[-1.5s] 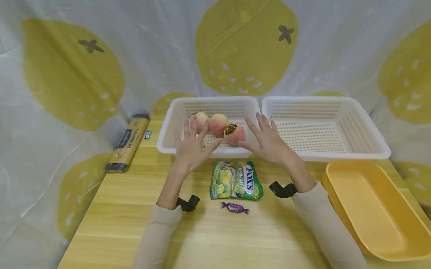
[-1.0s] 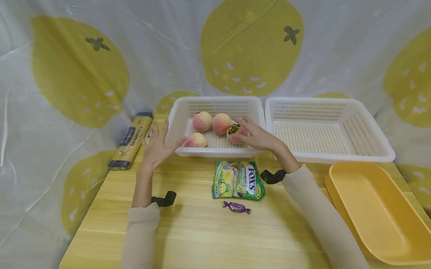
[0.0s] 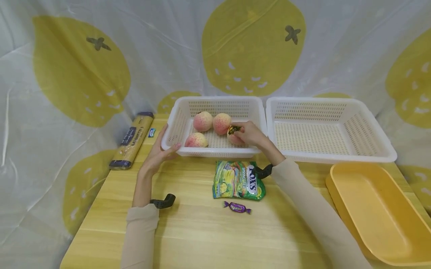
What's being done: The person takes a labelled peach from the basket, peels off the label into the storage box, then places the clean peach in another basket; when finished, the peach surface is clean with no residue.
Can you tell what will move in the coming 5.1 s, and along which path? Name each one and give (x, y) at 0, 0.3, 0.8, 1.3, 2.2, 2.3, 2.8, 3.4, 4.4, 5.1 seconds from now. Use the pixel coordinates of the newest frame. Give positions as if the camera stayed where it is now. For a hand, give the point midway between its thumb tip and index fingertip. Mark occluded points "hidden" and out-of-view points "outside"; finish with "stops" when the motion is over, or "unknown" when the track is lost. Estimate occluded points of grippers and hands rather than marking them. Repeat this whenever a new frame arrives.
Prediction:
pink and yellow peach: (236, 136) (236, 137) (235, 138) (244, 124) (286, 191) (286, 191) (285, 190) (286, 190) (288, 195) (287, 195)
black and gold fruit label: (234, 130) (234, 131) (232, 132) (245, 117) (287, 185) (287, 186) (287, 184) (287, 184) (292, 192) (291, 190)
left hand: (168, 134) (168, 134) (167, 134) (167, 134) (168, 133) (168, 133) (232, 153) (282, 186) (284, 191) (284, 190)
right hand: (228, 128) (228, 129) (226, 131) (239, 116) (283, 184) (284, 184) (283, 183) (284, 183) (288, 183) (290, 183)

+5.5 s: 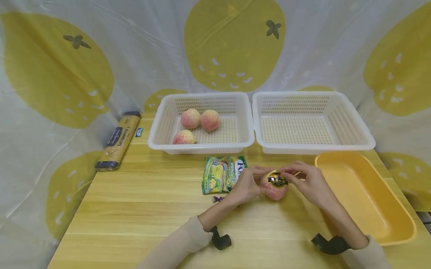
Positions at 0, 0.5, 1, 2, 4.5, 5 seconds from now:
pink and yellow peach: (275, 186) (276, 187) (275, 186) (275, 186) (292, 136) (290, 139)
black and gold fruit label: (277, 180) (284, 178) (339, 168) (334, 181) stops
left hand: (270, 181) (271, 182) (270, 183) (270, 182) (291, 132) (289, 133)
right hand: (276, 175) (285, 173) (341, 160) (333, 171) (359, 127) (359, 126)

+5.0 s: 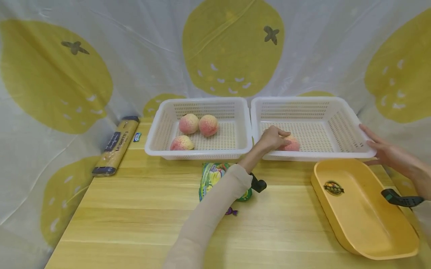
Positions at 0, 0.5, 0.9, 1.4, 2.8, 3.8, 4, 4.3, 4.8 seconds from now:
pink and yellow peach: (182, 144) (182, 144) (182, 144) (182, 144) (182, 144) (183, 144) (184, 138) (198, 133) (259, 160)
left hand: (287, 139) (288, 130) (228, 123) (153, 133) stops
right hand: (360, 132) (359, 132) (361, 133) (342, 125) (181, 137) (175, 140) (179, 133) (196, 127) (257, 154)

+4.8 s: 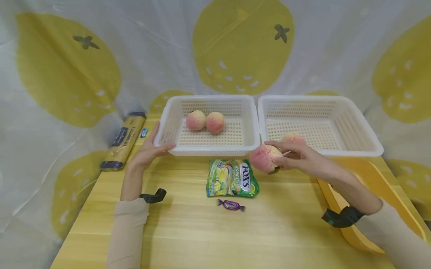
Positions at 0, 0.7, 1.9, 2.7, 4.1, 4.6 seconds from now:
pink and yellow peach: (266, 158) (275, 182) (275, 179) (277, 183) stops
black and gold fruit label: (276, 169) (285, 190) (283, 187) (285, 183) stops
left hand: (160, 132) (159, 130) (271, 177) (275, 178) stops
right hand: (264, 152) (274, 175) (275, 173) (280, 175) stops

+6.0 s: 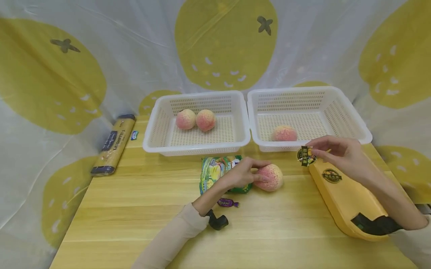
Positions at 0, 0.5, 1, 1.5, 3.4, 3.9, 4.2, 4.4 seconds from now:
pink and yellow peach: (269, 178) (269, 178) (269, 178) (270, 178) (274, 116) (274, 117) (275, 121) (278, 130)
black and gold fruit label: (306, 156) (339, 165) (337, 171) stops
left hand: (265, 171) (265, 171) (265, 172) (265, 172) (272, 111) (271, 109) (271, 116) (271, 122)
right hand: (308, 151) (340, 159) (334, 164) (345, 152) unknown

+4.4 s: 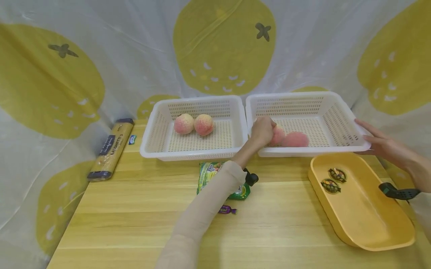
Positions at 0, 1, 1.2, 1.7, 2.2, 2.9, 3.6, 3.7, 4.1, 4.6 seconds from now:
pink and yellow peach: (203, 125) (203, 125) (203, 125) (203, 125) (203, 125) (203, 126) (206, 131) (206, 131) (209, 134) (210, 136)
left hand: (269, 126) (199, 125) (160, 129) (149, 137) stops
right hand: (355, 128) (351, 123) (322, 117) (236, 114) (207, 121) (197, 124) (201, 127) (200, 128) (201, 129) (202, 135)

